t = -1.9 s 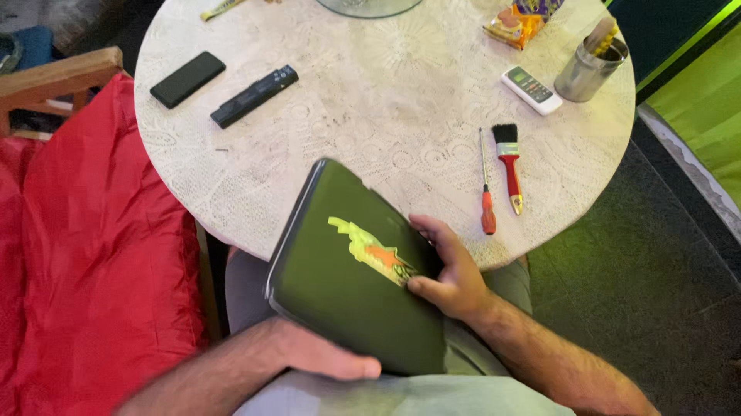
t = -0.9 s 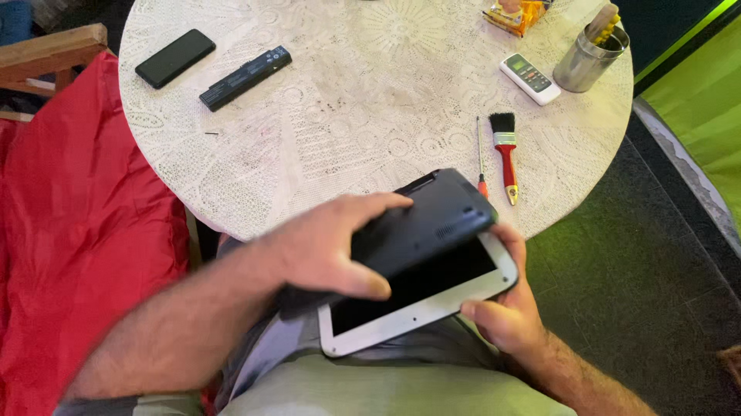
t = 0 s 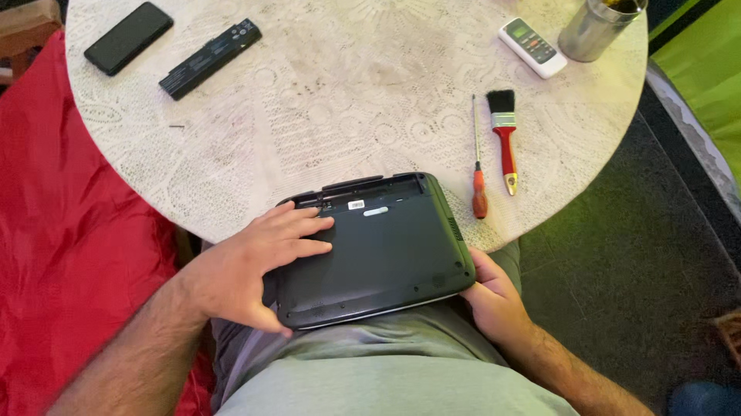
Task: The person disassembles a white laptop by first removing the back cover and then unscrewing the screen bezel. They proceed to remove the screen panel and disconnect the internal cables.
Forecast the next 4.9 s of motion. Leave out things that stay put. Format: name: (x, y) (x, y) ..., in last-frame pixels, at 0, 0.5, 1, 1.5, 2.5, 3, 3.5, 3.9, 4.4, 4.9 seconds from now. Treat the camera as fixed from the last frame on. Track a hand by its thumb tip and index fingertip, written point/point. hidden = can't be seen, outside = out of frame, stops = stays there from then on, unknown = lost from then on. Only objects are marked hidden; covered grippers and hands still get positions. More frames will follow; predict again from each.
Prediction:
small white and black laptop: (373, 252) (343, 207) (338, 177) (355, 134) (334, 128) (327, 126) (317, 116) (323, 115) (322, 117) (317, 116)
red-handled screwdriver: (477, 168) (477, 168) (477, 168) (477, 168) (507, 153) (350, 55) (267, 52) (272, 58) (259, 65) (256, 66)
left hand: (295, 339)/(330, 247) (223, 120)/(265, 129) (242, 81)/(262, 85) (263, 46)/(289, 53) (291, 106)/(302, 70) (283, 86)/(293, 55) (283, 88)/(300, 59) (285, 82)/(297, 55) (288, 81)/(300, 59) (288, 80)/(299, 61)
right hand: (447, 279)/(439, 251) (441, 280)/(428, 248) (447, 262)/(438, 227) (432, 235)/(437, 203) (516, 176)/(529, 168) (363, 52)/outside (284, 60)/(263, 6) (283, 69)/(280, 35) (274, 75)/(267, 44) (272, 78)/(267, 47)

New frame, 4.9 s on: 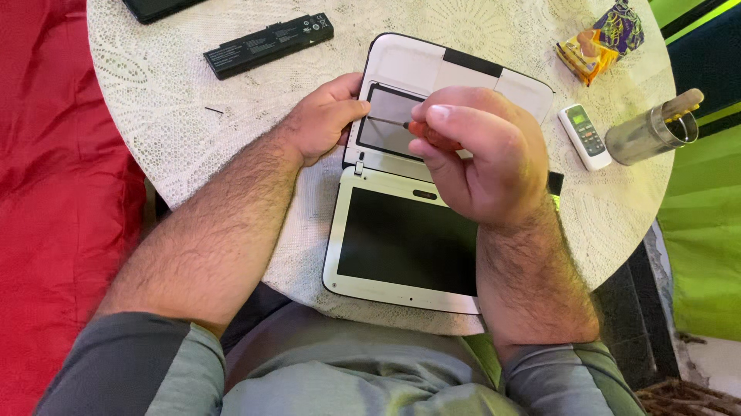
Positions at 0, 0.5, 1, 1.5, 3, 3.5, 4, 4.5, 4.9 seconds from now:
red-handled screwdriver: (415, 128) (395, 140) (408, 137) (405, 127) (401, 137) (426, 135) (435, 130) (467, 124) (560, 84)
left hand: (370, 107)/(386, 88) (373, 108)/(390, 96) (360, 126)/(384, 107) (373, 123)/(396, 105) (377, 123)/(377, 122) (375, 131)/(368, 107) (382, 135)/(384, 115) (377, 119)/(380, 120) (373, 117)/(378, 122)
right hand: (419, 140)/(441, 116) (413, 179)/(421, 158) (402, 140)/(418, 162) (440, 141)/(415, 133) (410, 158)/(399, 134) (426, 138)/(427, 111) (445, 139)/(455, 110) (486, 130)/(493, 91) (601, 39)/(620, 29)

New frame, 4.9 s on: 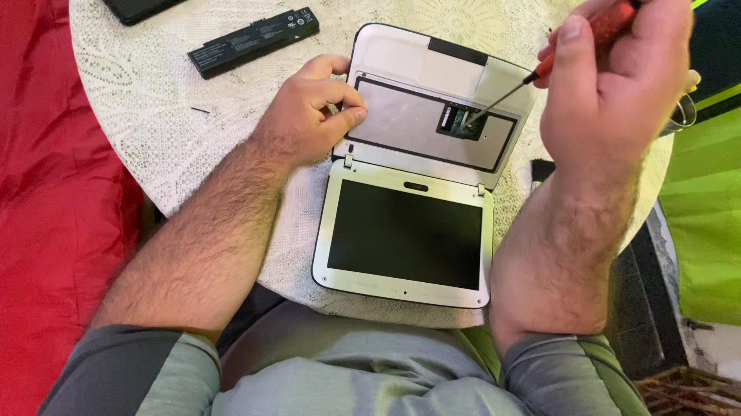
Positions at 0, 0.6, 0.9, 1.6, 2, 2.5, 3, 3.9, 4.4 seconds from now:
red-handled screwdriver: (544, 69) (539, 68) (544, 71) (577, 99) (440, 123) (380, 163) (378, 162) (381, 162) (416, 154)
grey cover panel with cutout: (431, 125) (443, 129) (441, 137) (382, 155) (295, 145) (240, 156) (258, 162) (242, 136) (230, 154)
left hand: (359, 111)/(364, 116) (359, 117)/(364, 118) (361, 120)/(365, 126) (349, 90)/(351, 90) (251, 63)/(242, 53) (242, 86)/(240, 92) (257, 122)/(255, 105) (260, 169)/(225, 138) (313, 237)/(325, 205)
right hand: (582, 21)/(600, 9) (578, 19)/(593, 13) (590, 20)/(610, 2) (669, 65)/(722, 8) (467, 63)/(473, 25) (375, 116)/(360, 89) (374, 113)/(359, 87) (386, 108)/(374, 79) (437, 105)/(436, 79)

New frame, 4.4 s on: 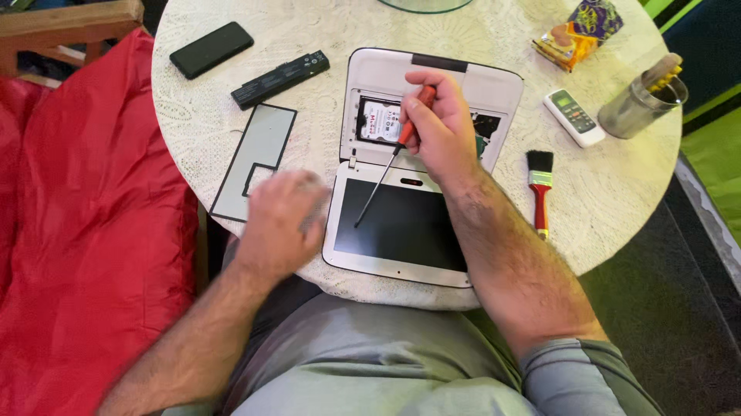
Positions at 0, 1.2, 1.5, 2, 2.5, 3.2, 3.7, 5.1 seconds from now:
red-handled screwdriver: (401, 143) (556, 285) (548, 291) (548, 292) (547, 293) (546, 284) stops
left hand: (321, 220)/(329, 192) (372, 267)/(392, 267) (420, 284)/(443, 280) (459, 276)/(496, 259) (459, 281)/(493, 264) (494, 286)/(503, 286) (498, 294)/(491, 284) (496, 292)/(495, 283)
right hand: (412, 101)/(408, 81) (572, 288)/(617, 269) (556, 300)/(600, 291) (559, 303)/(607, 292) (559, 302)/(606, 294) (598, 288)/(571, 282) (612, 275)/(572, 274) (576, 282)/(545, 270)

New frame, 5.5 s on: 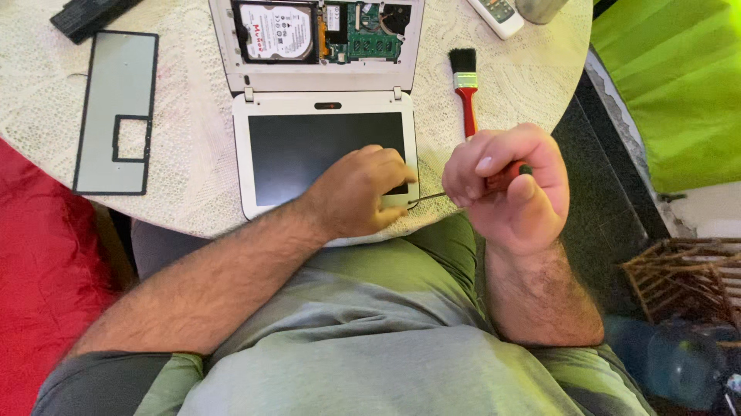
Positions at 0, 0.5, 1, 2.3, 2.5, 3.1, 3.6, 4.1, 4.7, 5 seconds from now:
red-handled screwdriver: (480, 185) (491, 188) (494, 190) (480, 195) (491, 198) (520, 193) (398, 177) (389, 186) (372, 186) (293, 181)
left hand: (406, 214)/(414, 186) (404, 209)/(412, 197) (408, 200)/(404, 204) (398, 206)/(417, 195) (405, 205)/(416, 198) (386, 160)/(384, 162) (247, 112)/(258, 110) (131, 68)/(129, 65) (245, 204)/(246, 182) (245, 213)/(243, 199)
right hand: (519, 183)/(488, 170) (558, 187)/(515, 176) (561, 192)/(517, 182) (533, 202)/(495, 190) (561, 211)/(517, 197) (645, 185)/(589, 170) (461, 156)/(458, 165) (434, 167)/(435, 169) (399, 182)/(425, 165) (287, 181)/(317, 124)

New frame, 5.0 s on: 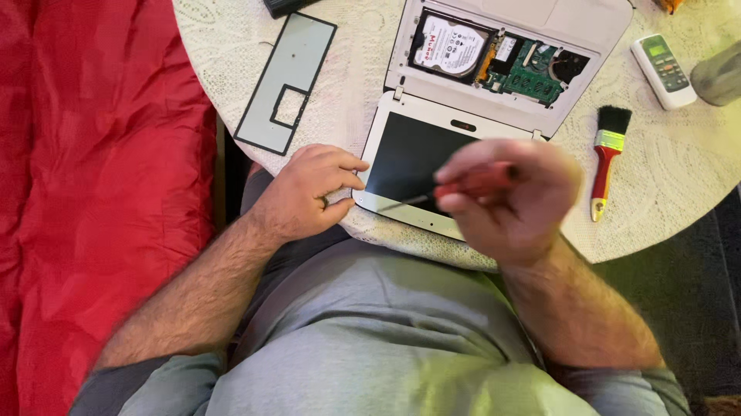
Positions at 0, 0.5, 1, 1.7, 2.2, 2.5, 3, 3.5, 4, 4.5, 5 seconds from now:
red-handled screwdriver: (446, 191) (395, 186) (391, 194) (378, 198) (364, 167) (369, 168) (385, 166) (383, 159) (385, 158) (380, 161) (378, 163)
left hand: (356, 200)/(361, 187) (356, 199)/(351, 194) (352, 198)/(355, 194) (354, 198)/(356, 196) (355, 200)/(372, 193) (364, 192)/(363, 208) (382, 193)/(367, 194) (378, 194)/(362, 202) (381, 188)/(361, 199) (385, 197)/(366, 205) (386, 192)/(369, 194)
right hand: (436, 189)/(494, 148) (380, 196)/(396, 161) (379, 205)/(389, 179) (372, 232)/(373, 196) (364, 157)/(351, 161) (363, 146)/(343, 185) (390, 153)/(362, 173) (379, 164)/(346, 180) (379, 164)/(351, 176) (382, 162)/(345, 177) (382, 161)/(342, 177)

